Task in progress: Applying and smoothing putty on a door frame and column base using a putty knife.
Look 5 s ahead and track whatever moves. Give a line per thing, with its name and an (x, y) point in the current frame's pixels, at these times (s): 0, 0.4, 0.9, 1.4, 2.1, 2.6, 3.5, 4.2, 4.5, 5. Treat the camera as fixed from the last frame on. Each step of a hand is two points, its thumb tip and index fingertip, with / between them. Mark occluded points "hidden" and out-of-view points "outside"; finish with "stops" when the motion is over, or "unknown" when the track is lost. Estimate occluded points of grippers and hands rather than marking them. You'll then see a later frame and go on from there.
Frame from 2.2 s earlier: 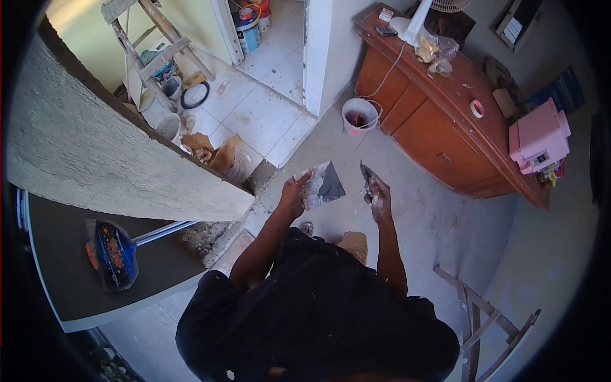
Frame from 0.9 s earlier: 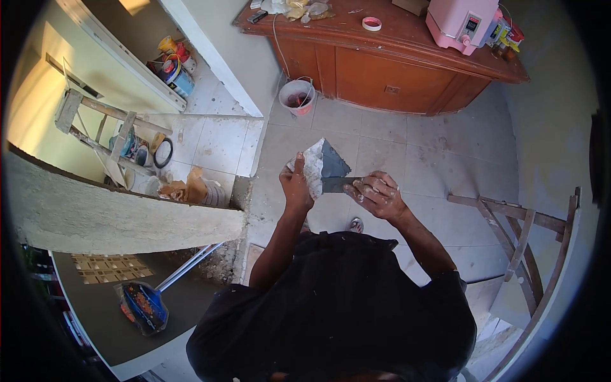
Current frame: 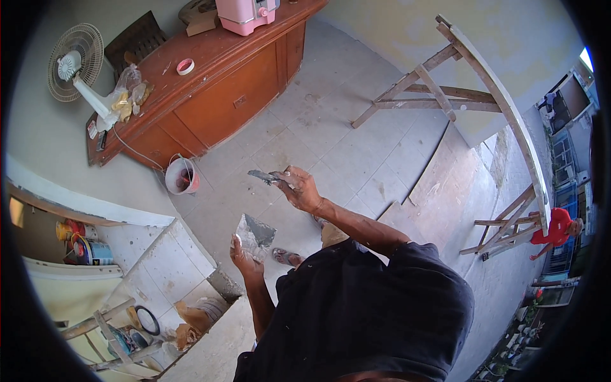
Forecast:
wide square putty scraper blade: (254, 235) (219, 257) (260, 269) (272, 324) (254, 334) (233, 300) (232, 292) (233, 282) (239, 286) (249, 284)
narrow metal putty knife blades: (266, 177) (263, 226) (280, 248) (297, 316) (263, 349) (238, 347) (178, 325) (184, 323) (185, 321) (201, 321)
left hand: (233, 237)/(240, 230) (211, 276)/(211, 265) (267, 281)/(268, 273) (288, 325)/(283, 314) (264, 357)/(254, 346) (238, 353)/(234, 347) (176, 331)/(177, 331) (184, 328)/(179, 323) (186, 326)/(185, 325) (201, 324)/(201, 325)
right hand: (278, 186)/(275, 174) (270, 232)/(271, 231) (273, 245)/(272, 255) (280, 311)/(283, 318) (261, 326)/(262, 335) (239, 295)/(242, 296) (233, 288)/(240, 284) (231, 279)/(237, 273) (238, 286)/(242, 278) (249, 281)/(252, 274)

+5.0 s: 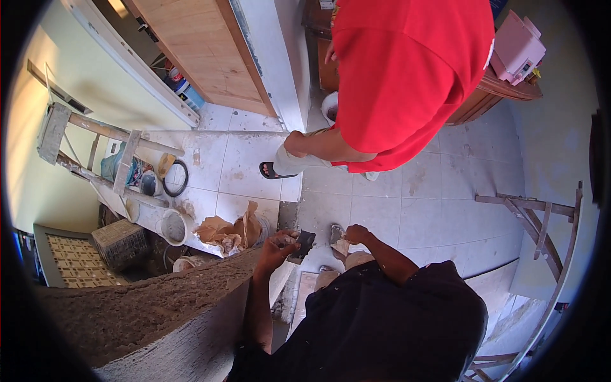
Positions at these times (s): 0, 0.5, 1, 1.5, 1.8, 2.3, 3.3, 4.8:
wide square putty scraper blade: (339, 242) (341, 233) (340, 236) (347, 240) (342, 270) (325, 317) (278, 341) (270, 304)
narrow metal putty knife blades: (302, 245) (290, 246) (292, 254) (309, 248) (327, 295) (307, 351) (267, 337) (262, 297)
left hand: (297, 248)/(295, 248) (286, 248)/(283, 244) (290, 255)/(287, 254) (305, 248)/(305, 249) (323, 297)/(325, 294) (311, 353)/(310, 352) (266, 348)/(262, 332) (260, 304)/(259, 297)
right hand: (344, 240)/(349, 236) (346, 233)/(353, 233) (346, 239)/(352, 237) (355, 239)/(357, 236) (349, 269)/(352, 269) (329, 314)/(324, 310) (288, 340)/(275, 340) (278, 301)/(273, 301)

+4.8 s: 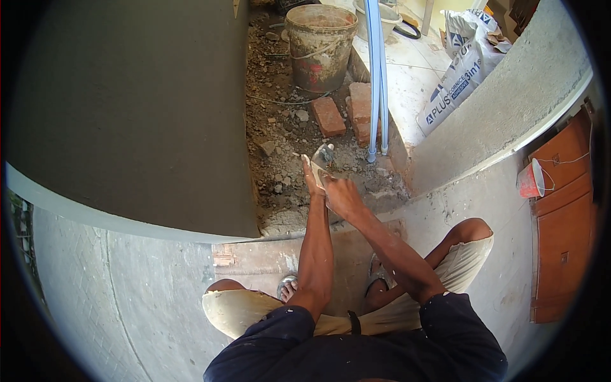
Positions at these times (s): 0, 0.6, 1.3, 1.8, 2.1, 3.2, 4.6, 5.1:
wide square putty scraper blade: (317, 175) (339, 154) (363, 167) (366, 165) (378, 169) (323, 184) (379, 217) (379, 217)
narrow metal putty knife blades: (324, 156) (331, 159) hidden hidden hidden (332, 167) (358, 169) (451, 165)
left hand: (302, 155)/(320, 151) (317, 154)/(330, 149) (363, 182)/(339, 160) (358, 175)/(332, 155) (343, 171)/(337, 165) (310, 166)/(329, 163) (347, 168)/(352, 162) (375, 180)/(367, 190)
right hand: (330, 191)/(329, 179) (349, 170)/(349, 158) (357, 166)/(356, 161) (359, 167)/(359, 162) (356, 175)/(361, 169) (338, 195)/(336, 181) (411, 205)/(403, 210) (453, 177)/(467, 160)

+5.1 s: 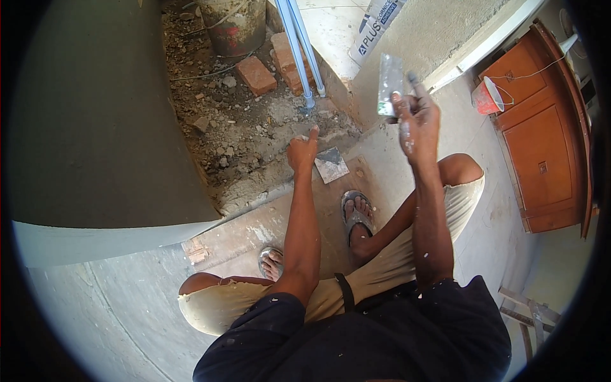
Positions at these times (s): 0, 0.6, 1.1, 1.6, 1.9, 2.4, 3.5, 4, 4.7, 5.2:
wide square putty scraper blade: (331, 165) (339, 154) (328, 160) (327, 161) (327, 159) (324, 159) (325, 159) (326, 157) (325, 161) (328, 155)
narrow metal putty knife blades: (390, 86) (365, 160) (345, 170) (341, 170) (342, 166) (336, 156) (334, 153) (331, 159) (336, 169) (333, 151)
left hand: (315, 127)/(311, 139) (335, 165)/(330, 169) (326, 170)/(319, 177) (325, 170)/(318, 177) (325, 169)/(319, 175) (324, 170)/(317, 177) (325, 168)/(318, 175) stops
right hand: (395, 97)/(406, 78) (363, 168)/(364, 150) (339, 179)/(340, 166) (337, 172)/(339, 164) (337, 170)/(339, 159) (335, 164)/(336, 156) (335, 168)/(335, 159) (333, 168)/(335, 161) (334, 175)/(334, 166) (333, 162)/(335, 159)

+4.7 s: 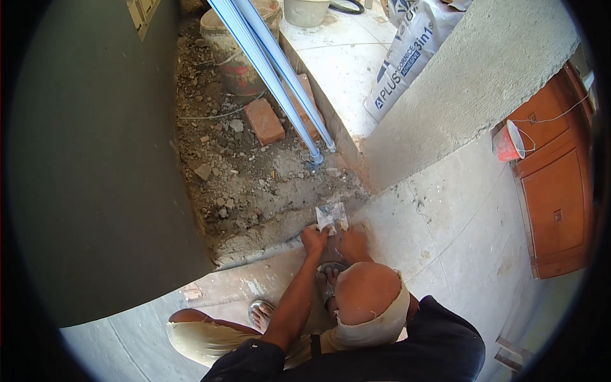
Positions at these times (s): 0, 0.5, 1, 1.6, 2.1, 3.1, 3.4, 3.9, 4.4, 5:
wide square putty scraper blade: (331, 218) (336, 211) (334, 212) (334, 212) (337, 211) (333, 215) (334, 214) (323, 204) (346, 205) (311, 209)
narrow metal putty knife blades: (343, 225) (342, 206) (337, 207) (333, 215) (327, 215) (331, 224) (344, 224) (361, 204) (355, 207) (375, 206)
left hand: (330, 226)/(323, 229) (332, 223)/(325, 225) (332, 226)/(326, 228) (329, 225)/(324, 228) (330, 226)/(325, 229) (327, 225)/(322, 229) (332, 223)/(325, 228) (309, 209)/(308, 210) (337, 215)/(337, 204) (322, 210)/(321, 200)
right hand: (340, 232)/(342, 222) (340, 219)/(344, 215) (339, 219)/(340, 209) (333, 222)/(334, 218) (330, 220)/(331, 212) (333, 224)/(334, 214) (342, 225)/(344, 221) (358, 212)/(366, 195) (353, 210)/(355, 202) (368, 207)/(371, 190)

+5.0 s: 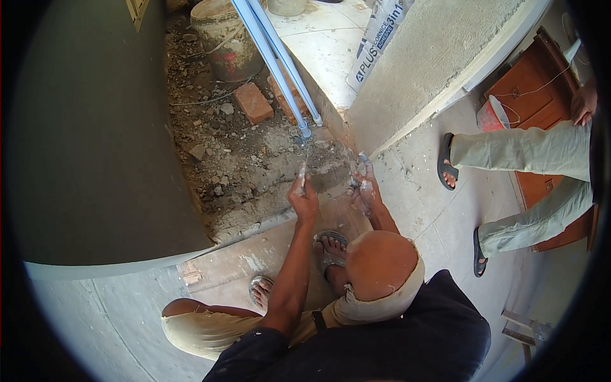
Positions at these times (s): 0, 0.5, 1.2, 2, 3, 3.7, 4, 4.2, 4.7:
wide square putty scraper blade: (303, 179) (337, 176) (311, 168) (307, 163) (286, 162) (293, 149) (287, 134) (313, 126) (330, 127)
narrow metal putty knife blades: (363, 171) (359, 181) (466, 163) hidden (342, 135) (316, 105) (358, 79) (350, 93) (346, 94)
left hand: (313, 179)/(311, 169) (332, 185)/(333, 175) (297, 168)/(303, 167) (290, 163)/(296, 160) (285, 164)/(292, 156) (283, 151)/(288, 149) (290, 148)/(290, 142) (318, 147)/(309, 133) (334, 151)/(325, 129)
right hand: (357, 172)/(358, 157) (360, 173)/(351, 169) (460, 164)/(474, 161) (385, 236)/(386, 230) (363, 147)/(360, 142) (331, 119)/(326, 117) (356, 107)/(347, 114) (363, 118)/(346, 130) (373, 117)/(345, 121)

